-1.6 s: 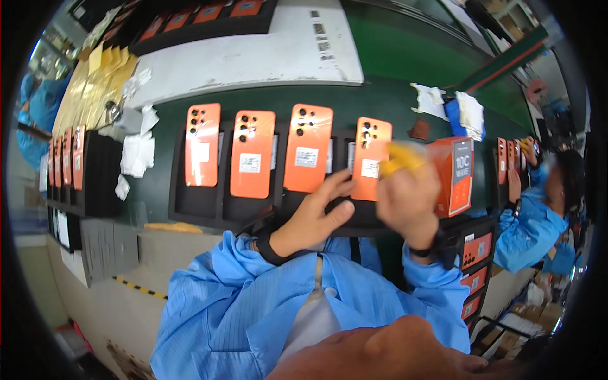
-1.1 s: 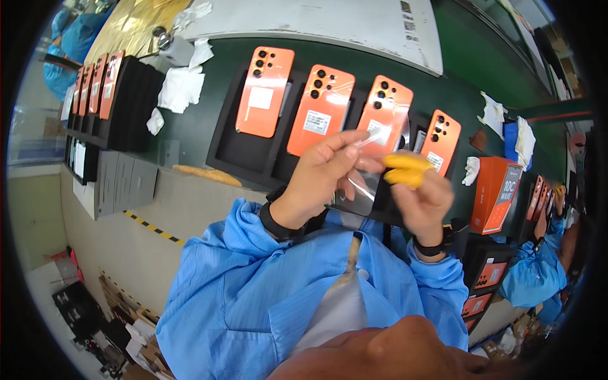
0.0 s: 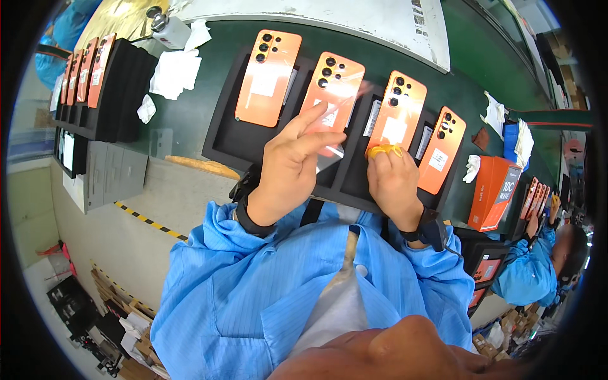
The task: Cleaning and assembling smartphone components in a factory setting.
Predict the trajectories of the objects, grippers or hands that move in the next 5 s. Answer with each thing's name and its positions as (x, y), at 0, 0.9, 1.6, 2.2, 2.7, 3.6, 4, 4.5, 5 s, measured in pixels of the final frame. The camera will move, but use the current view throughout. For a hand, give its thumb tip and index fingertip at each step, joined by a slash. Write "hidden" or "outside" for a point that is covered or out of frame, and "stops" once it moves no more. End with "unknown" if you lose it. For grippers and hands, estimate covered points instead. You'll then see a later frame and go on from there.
clear plastic protective films: (334, 123) (350, 87) (219, 97) (249, 67) (274, 67) (278, 78) (279, 79) (279, 84) (280, 88)
left hand: (306, 148)/(337, 131) (367, 145)/(363, 81) (214, 109)/(161, 74) (248, 122)/(249, 88) (270, 130)/(267, 82) (275, 139)/(269, 90) (278, 141)/(269, 93) (283, 141)/(274, 91) (289, 144)/(275, 91)
right hand: (373, 158)/(375, 156) (550, 97)/(545, 84) (320, 166)/(313, 134) (310, 154)/(308, 146) (307, 155)/(303, 142) (310, 166)/(306, 158) (314, 164)/(307, 153) (312, 151)/(307, 140) (314, 156)/(306, 144)

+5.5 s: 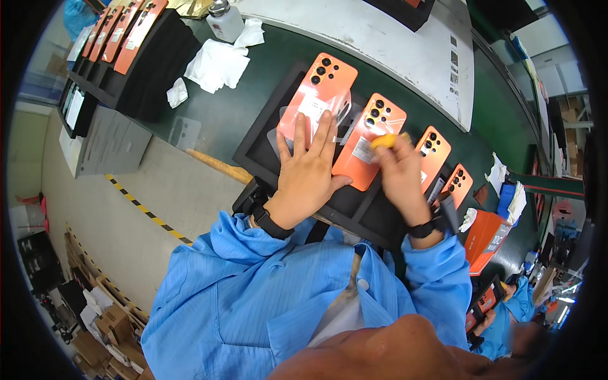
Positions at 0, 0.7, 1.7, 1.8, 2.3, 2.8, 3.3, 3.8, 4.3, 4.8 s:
clear plastic protective films: (312, 122) (309, 92) (235, 75) (234, 69) (283, 76) (287, 65) (183, 137) (187, 151) stops
left hand: (344, 181)/(332, 123) (322, 149)/(310, 103) (250, 122)/(242, 86) (251, 121)/(244, 84) (312, 133)/(281, 83) (320, 143)/(296, 87) (159, 142)/(141, 121) (142, 162)/(130, 139) (360, 217)/(381, 197) (369, 238)/(390, 206)
right hand: (378, 149)/(374, 148) (342, 151)/(342, 140) (295, 133)/(294, 126) (291, 136)/(288, 129) (330, 100)/(329, 108) (367, 118)/(366, 98) (337, 173)/(343, 170) (400, 189)/(401, 186) (441, 231)/(454, 223) (416, 225)/(439, 208)

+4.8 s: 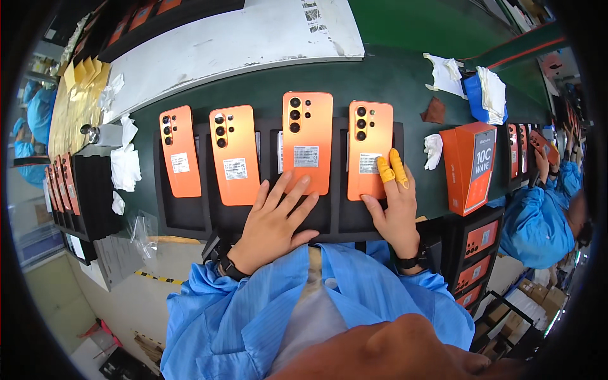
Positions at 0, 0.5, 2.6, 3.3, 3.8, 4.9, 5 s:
small white cleaning cloth: (432, 151) (432, 151) (341, 201) (334, 190) (339, 185) (332, 183) (331, 182)
solvent dispenser bottle with metal cap: (105, 135) (105, 135) (105, 135) (105, 135) (105, 135) (118, 110) (136, 106)
left hand: (314, 234)/(316, 195) (295, 221)/(309, 195) (319, 187)/(332, 192) (327, 198)/(338, 187) (315, 197)/(299, 149) (129, 110)/(113, 110) (143, 107)/(126, 104)
right hand: (365, 194)/(383, 160) (375, 190)/(389, 167) (369, 193)/(356, 182) (342, 196)/(350, 161) (336, 205)/(324, 184) (330, 200)/(331, 195) (330, 200)/(334, 198)

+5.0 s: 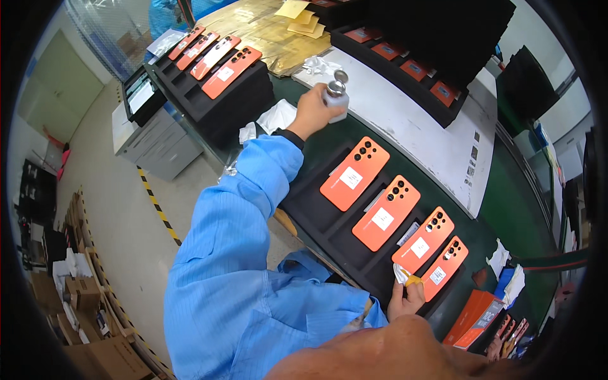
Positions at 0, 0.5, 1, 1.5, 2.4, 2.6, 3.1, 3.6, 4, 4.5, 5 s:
small white cleaning cloth: (401, 274) (401, 274) (401, 265) (355, 169) (347, 102) (349, 102) (373, 104) (473, 277) (440, 253) (436, 252) (449, 239)
solvent dispenser bottle with metal cap: (335, 101) (343, 108) stops
left hand: (342, 110)/(329, 90) (355, 110)/(342, 90) (355, 107)/(346, 94) (356, 108)/(346, 94) (310, 85)/(313, 82) (303, 84)/(309, 81) (311, 88)/(317, 88) (373, 240)/(379, 232) (395, 317)/(420, 300) (388, 323)/(413, 305) (385, 324)/(411, 306)
right hand: (398, 283)/(401, 283) (398, 284)/(401, 283) (400, 276)/(403, 273) (363, 183)/(362, 174) (359, 113)/(354, 106) (360, 115)/(355, 107) (383, 117)/(379, 112) (471, 285)/(473, 280) (441, 266)/(443, 255) (435, 266)/(440, 254) (449, 254)/(452, 243)

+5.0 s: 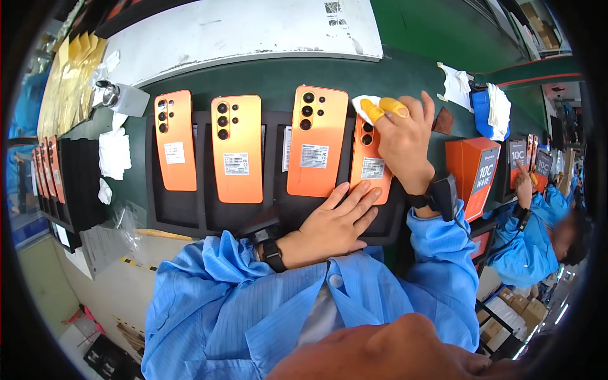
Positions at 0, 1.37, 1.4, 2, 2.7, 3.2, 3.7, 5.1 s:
small white cleaning cloth: (365, 107) (361, 127) (365, 115) (363, 146) (359, 148) (381, 110) (381, 138) (313, 137)
left hand: (360, 245)/(374, 210) (361, 245)/(376, 211) (361, 244)/(376, 209) (363, 243)/(378, 210) (361, 245)/(376, 211) (360, 243)/(375, 209) (363, 238)/(378, 207) (326, 219)/(335, 183)
right hand: (378, 125)/(372, 110) (380, 141)/(373, 131) (380, 131)/(374, 122) (374, 159)/(365, 146) (369, 156)/(365, 145) (393, 128)/(386, 115) (392, 151)/(384, 136) (331, 142)/(319, 131)

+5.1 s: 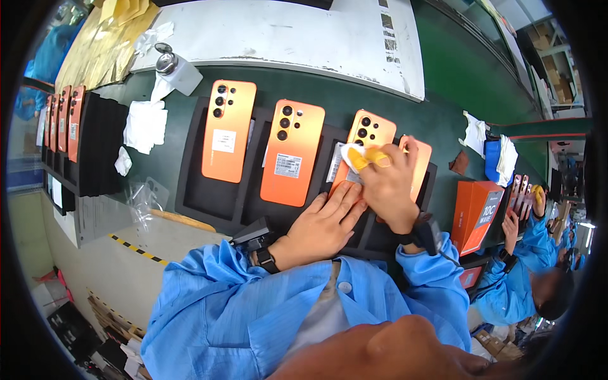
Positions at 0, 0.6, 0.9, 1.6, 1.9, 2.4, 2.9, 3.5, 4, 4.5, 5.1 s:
small white cleaning cloth: (351, 156) (360, 113) (354, 120) (371, 116) (370, 123) (356, 125) (354, 139) (345, 131) (357, 114) (380, 160) (396, 217)
left hand: (348, 232)/(363, 200) (345, 231)/(361, 202) (346, 231)/(362, 200) (345, 229)/(361, 200) (345, 227)/(363, 197) (346, 229)/(362, 200) (348, 228)/(365, 198) (346, 232)/(363, 200) (345, 231)/(361, 202) (329, 220)/(346, 193) (256, 187)/(240, 160)
right hand: (366, 163)/(358, 151) (374, 128)/(366, 116) (367, 138)/(360, 126) (378, 133)/(379, 128) (378, 137)/(377, 129) (368, 137)/(361, 130) (365, 153)/(362, 149) (359, 142)/(359, 138) (368, 131)/(362, 121) (387, 176)/(383, 165) (403, 228)/(402, 222)

